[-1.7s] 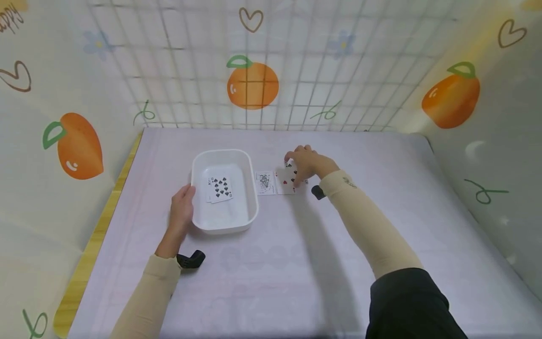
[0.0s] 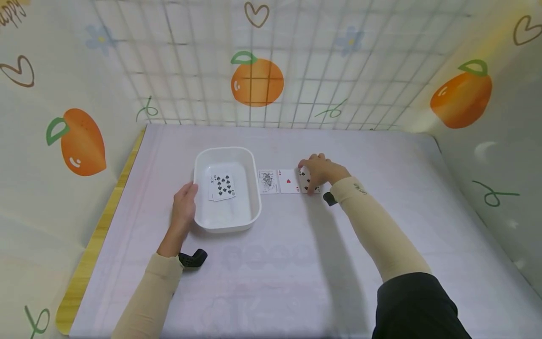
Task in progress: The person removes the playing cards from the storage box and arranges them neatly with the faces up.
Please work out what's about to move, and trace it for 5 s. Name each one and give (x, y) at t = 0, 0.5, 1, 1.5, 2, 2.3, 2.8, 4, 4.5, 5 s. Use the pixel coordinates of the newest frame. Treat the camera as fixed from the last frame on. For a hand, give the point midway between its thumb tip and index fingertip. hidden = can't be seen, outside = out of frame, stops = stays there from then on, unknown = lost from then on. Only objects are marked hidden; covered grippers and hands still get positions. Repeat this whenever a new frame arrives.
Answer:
right hand: (319, 181) (312, 171) (293, 164) (281, 162) (265, 164) (250, 167) (238, 176) (234, 182) stops

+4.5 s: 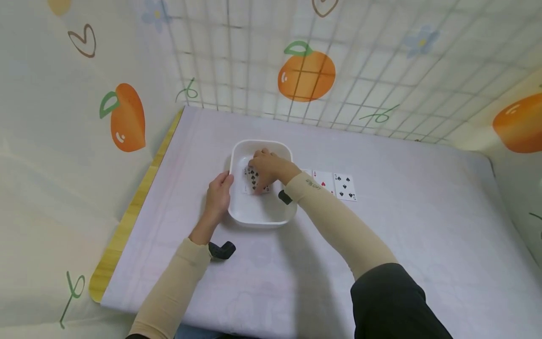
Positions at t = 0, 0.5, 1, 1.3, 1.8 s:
right hand: (269, 179) (268, 182) (269, 182) (271, 180) (279, 176)

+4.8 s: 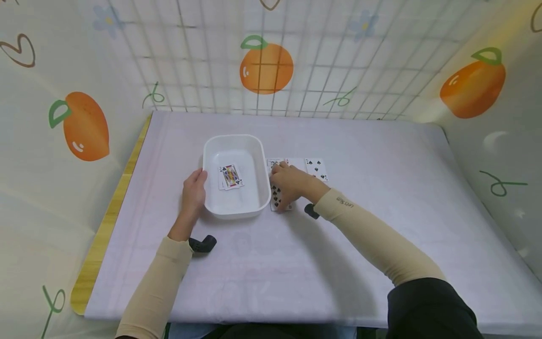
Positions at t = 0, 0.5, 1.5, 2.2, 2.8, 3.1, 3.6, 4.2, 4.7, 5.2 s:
right hand: (289, 197) (294, 181) (262, 162) (245, 173) (242, 176) (243, 176) (244, 176) (245, 176) (246, 176) (249, 174)

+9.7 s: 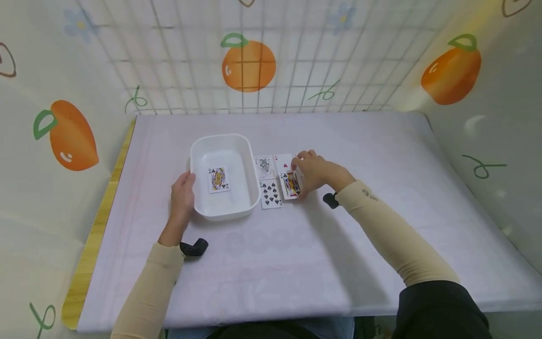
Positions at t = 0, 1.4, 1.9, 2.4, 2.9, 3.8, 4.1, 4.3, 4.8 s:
right hand: (311, 184) (310, 173) (291, 158) (266, 157) (244, 164) (227, 170) (227, 173) (228, 176) (230, 178)

